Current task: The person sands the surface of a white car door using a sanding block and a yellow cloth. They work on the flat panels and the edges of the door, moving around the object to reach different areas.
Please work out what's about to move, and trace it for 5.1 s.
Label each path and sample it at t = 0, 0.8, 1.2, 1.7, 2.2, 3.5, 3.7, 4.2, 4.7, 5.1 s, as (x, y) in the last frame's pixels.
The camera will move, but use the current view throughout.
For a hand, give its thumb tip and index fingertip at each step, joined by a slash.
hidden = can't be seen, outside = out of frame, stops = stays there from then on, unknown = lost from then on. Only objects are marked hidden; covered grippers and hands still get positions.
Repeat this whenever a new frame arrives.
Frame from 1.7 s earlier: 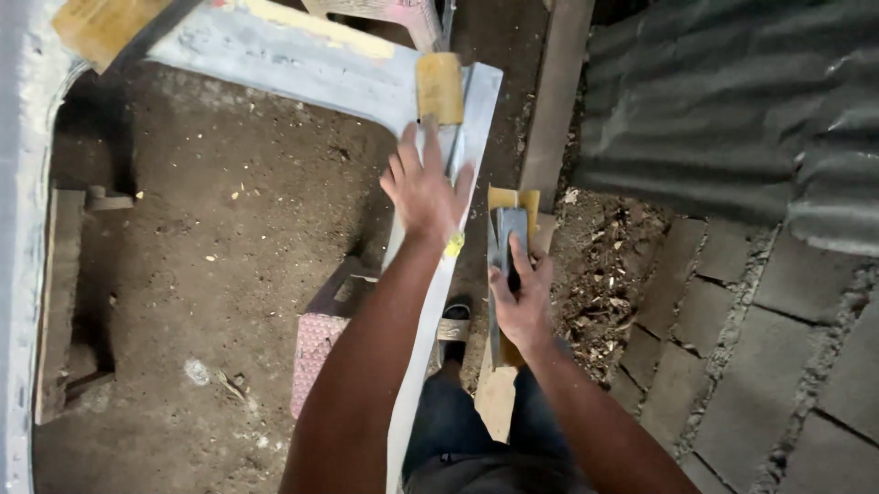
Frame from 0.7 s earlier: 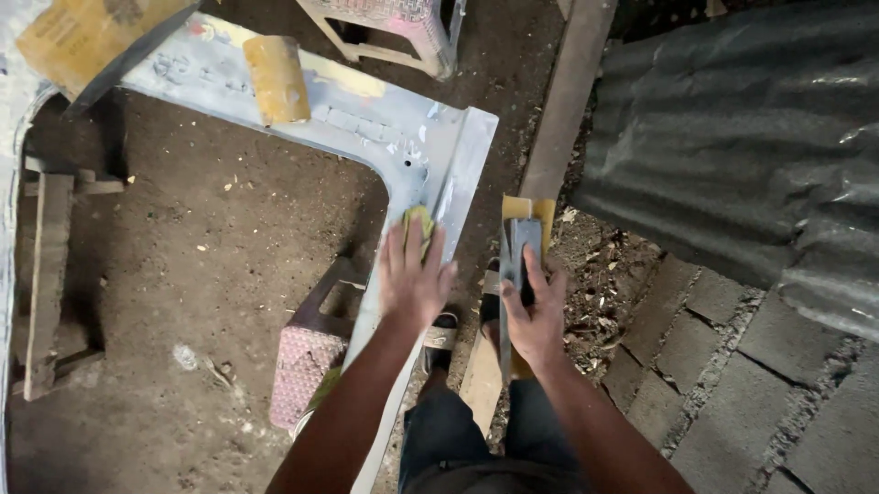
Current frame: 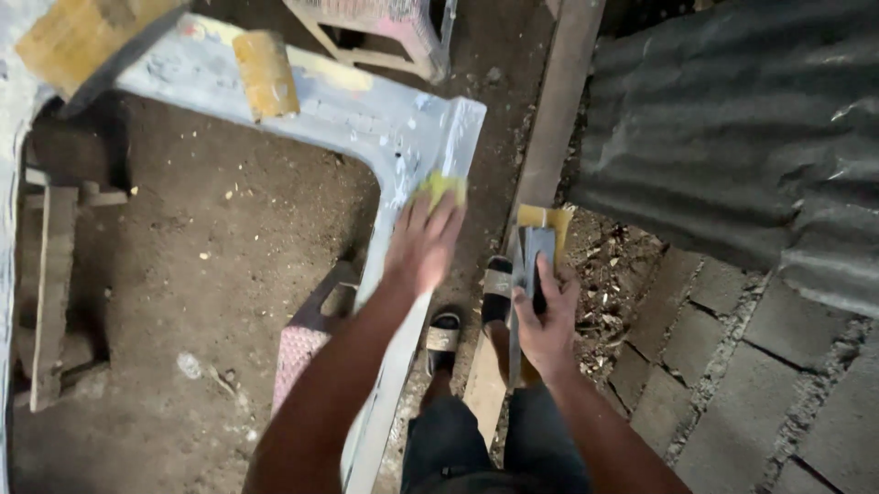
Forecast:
grey sanding block with yellow sandpaper: (537, 279) (446, 262) (442, 203) (418, 282) (435, 208) (443, 227) (438, 249) (425, 275) (466, 106) (458, 147)
yellow cloth: (439, 196) (368, 275) (368, 260) (358, 261) (356, 263) (363, 263) (365, 263) (362, 268) (365, 262) (364, 260)
left hand: (441, 237)/(460, 195) (394, 295)/(385, 263) (392, 283)/(383, 253) (386, 280)/(381, 254) (384, 284)/(380, 258) (390, 285)/(384, 257) stops
right hand: (516, 292)/(540, 259) (428, 294)/(439, 262) (426, 242)/(433, 196) (406, 288)/(418, 255) (468, 213)/(428, 192) (425, 259)/(453, 220) (426, 276)/(445, 240) (415, 284)/(439, 259) (450, 169)/(474, 118) (456, 183)/(468, 157)

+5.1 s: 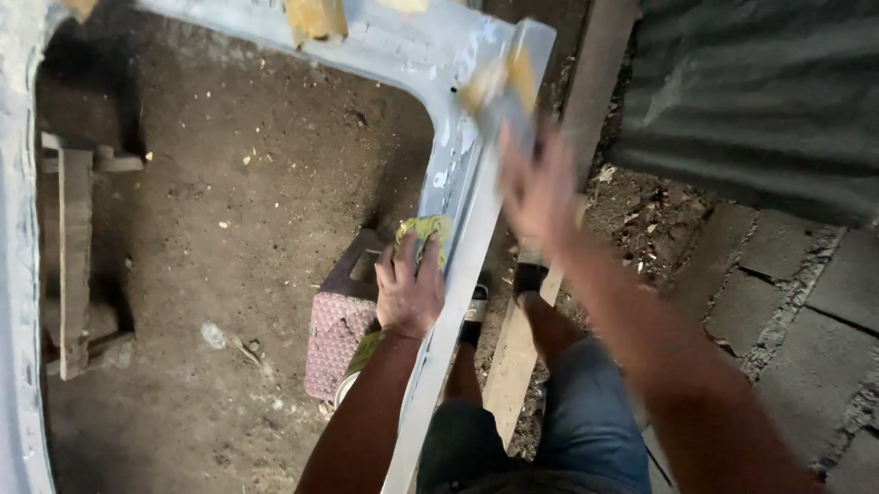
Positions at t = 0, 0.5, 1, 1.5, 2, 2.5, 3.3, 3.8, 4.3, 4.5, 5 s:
grey sanding block with yellow sandpaper: (512, 121) (485, 266) (502, 194) (540, 76) (522, 91) (496, 207) (528, 86) (483, 248) (486, 200) (478, 231) (558, 146)
yellow cloth: (423, 236) (421, 242) (424, 239) (424, 238) (427, 234) (424, 238) (430, 233) (425, 241) (425, 240) (423, 242) (468, 304)
left hand: (434, 265)/(430, 238) (434, 269)/(430, 243) (437, 268)/(434, 238) (437, 265)/(433, 238) (438, 266)/(434, 238) (438, 266)/(434, 236) (440, 263)/(435, 236) (440, 266)/(436, 240) (438, 266)/(434, 239) (439, 265)/(434, 240) (492, 331)/(477, 300)
right hand: (510, 158)/(520, 132) (473, 281)/(481, 249) (486, 236)/(495, 189) (512, 135)/(545, 84) (500, 151)/(518, 107) (481, 248)/(488, 206) (504, 146)/(523, 94) (474, 269)/(488, 231) (477, 227)/(505, 187) (470, 259)/(480, 217) (533, 163)/(560, 123)

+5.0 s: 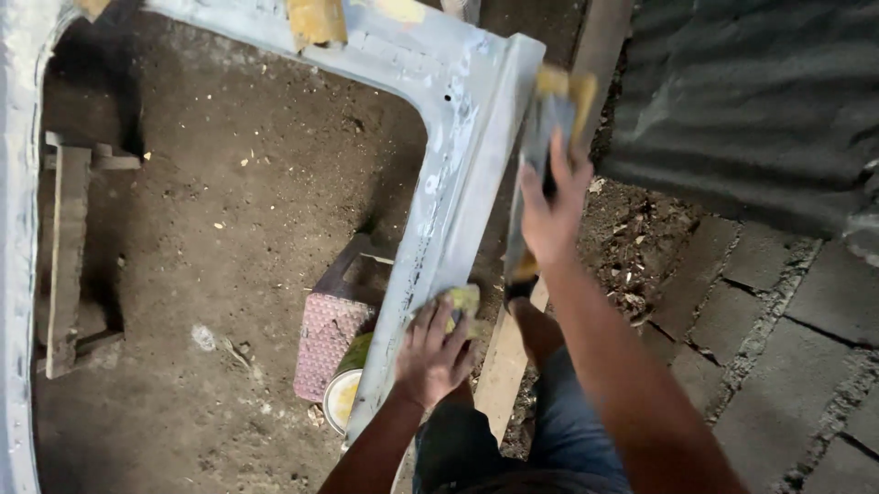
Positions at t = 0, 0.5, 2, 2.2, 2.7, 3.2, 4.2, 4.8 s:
grey sanding block with yellow sandpaper: (548, 155) (573, 234) (531, 309) (539, 301) (550, 263) (551, 281) (482, 165) (489, 133)
yellow cloth: (453, 310) (499, 74) (413, 301) (425, 250) (470, 97) (438, 226) (378, 299) (378, 272)
left hand: (476, 337)/(462, 306) (520, 106)/(517, 61) (441, 331)/(431, 299) (452, 285)/(449, 252) (490, 147)/(490, 103) (444, 269)/(462, 222) (390, 304)/(368, 275) (390, 271)/(367, 248)
right hand: (523, 171)/(550, 133) (552, 250)/(580, 217) (523, 310)/(539, 274) (531, 302)/(547, 266) (540, 274)/(558, 239) (541, 279)/(558, 246) (460, 199)/(481, 161) (465, 175)/(478, 125)

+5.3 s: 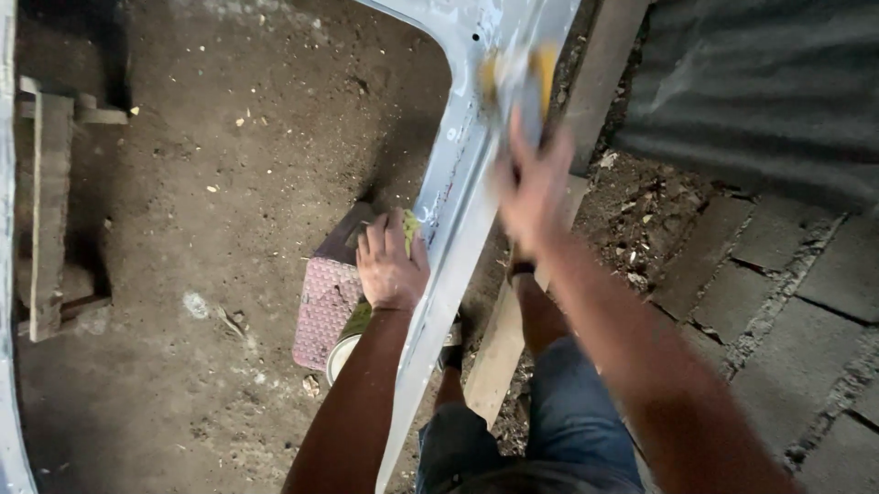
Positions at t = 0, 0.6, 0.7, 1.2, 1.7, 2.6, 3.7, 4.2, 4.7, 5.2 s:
grey sanding block with yellow sandpaper: (523, 121) (541, 76) outside (500, 134) (469, 254) (542, 28) (483, 221) (510, 160) (559, 35) (500, 185)
yellow cloth: (407, 231) (405, 230) (403, 230) (408, 235) (404, 229) (406, 233) (407, 227) (410, 229) (409, 232) (402, 283)
left hand: (414, 233)/(392, 211) (413, 231)/(394, 211) (413, 231)/(393, 212) (415, 233)/(395, 213) (415, 231)/(395, 209) (414, 231)/(395, 212) (415, 230)/(396, 210) (416, 229)/(397, 211) (417, 231)/(397, 211) (408, 292)/(395, 263)
right hand: (496, 165)/(538, 120) (513, 116)/(545, 75) (534, 43)/outside (485, 172)/(492, 131) (456, 269)/(460, 237) (515, 96)/(532, 39) (479, 238)/(483, 213) (490, 188)/(513, 143) (526, 88)/(556, 29) (478, 221)/(501, 180)

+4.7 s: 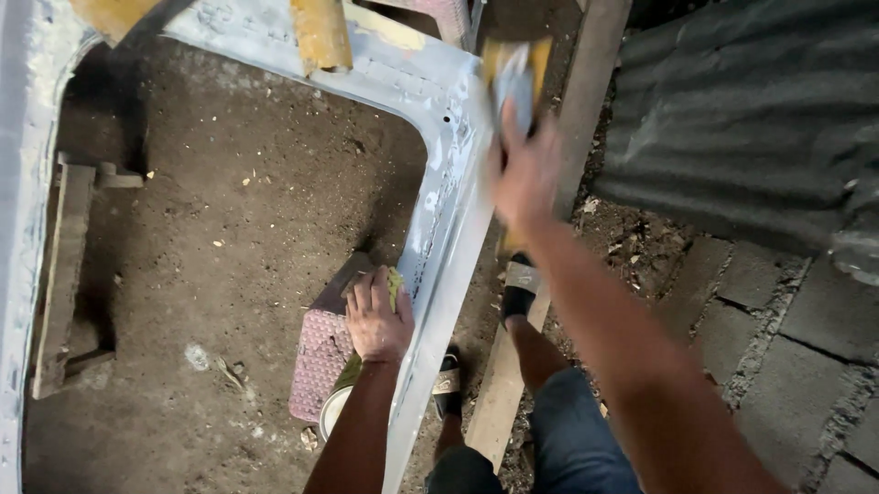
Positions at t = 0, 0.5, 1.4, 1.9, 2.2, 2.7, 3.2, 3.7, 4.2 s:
grey sanding block with yellow sandpaper: (515, 114) (471, 245) (529, 349) (526, 344) (526, 331) (566, 309) (524, 369) outside (415, 403)
yellow cloth: (391, 287) (385, 335) (436, 299) (414, 379) (442, 268) (476, 146) (420, 354) outside (357, 471)
left hand: (399, 286)/(380, 267) (392, 344)/(378, 317) (441, 335)/(460, 290) (416, 403)/(435, 367) (461, 298)/(460, 259) (472, 161)/(475, 126) (433, 386)/(436, 357) outside (352, 485)/(353, 466)
right hand: (491, 158)/(511, 110) (452, 278)/(472, 240) (506, 359)/(529, 347) (510, 352)/(532, 324) (510, 343)/(535, 313) (545, 321)/(569, 300) (518, 369)/(545, 345) outside (399, 429)/(411, 398)

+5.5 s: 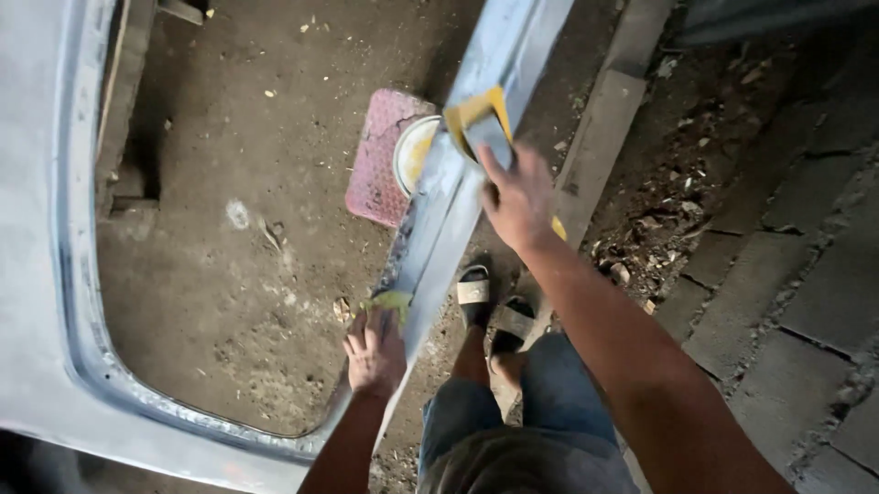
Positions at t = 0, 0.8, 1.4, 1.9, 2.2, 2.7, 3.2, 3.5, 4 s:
grey sanding block with yellow sandpaper: (493, 148) (444, 341) (438, 357) (451, 311) (439, 355) (434, 395) (433, 393) (478, 272) (447, 342)
yellow cloth: (387, 305) (382, 325) (385, 340) (384, 342) (396, 344) (398, 343) (398, 339) (401, 344) (390, 357)
left hand: (391, 339)/(390, 311) (394, 355)/(386, 327) (391, 367)/(387, 344) (393, 369)/(389, 344) (397, 371)/(395, 344) (398, 372)/(398, 343) (399, 366)/(398, 340) (400, 372)/(399, 344) (395, 383)/(393, 356)
right hand: (478, 191)/(485, 151) (429, 366)/(438, 336) (425, 373)/(431, 345) (432, 331)/(444, 311) (426, 375)/(434, 355) (418, 404)/(428, 389) (417, 402)/(427, 391) (455, 305)/(465, 280) (434, 367)/(444, 347)

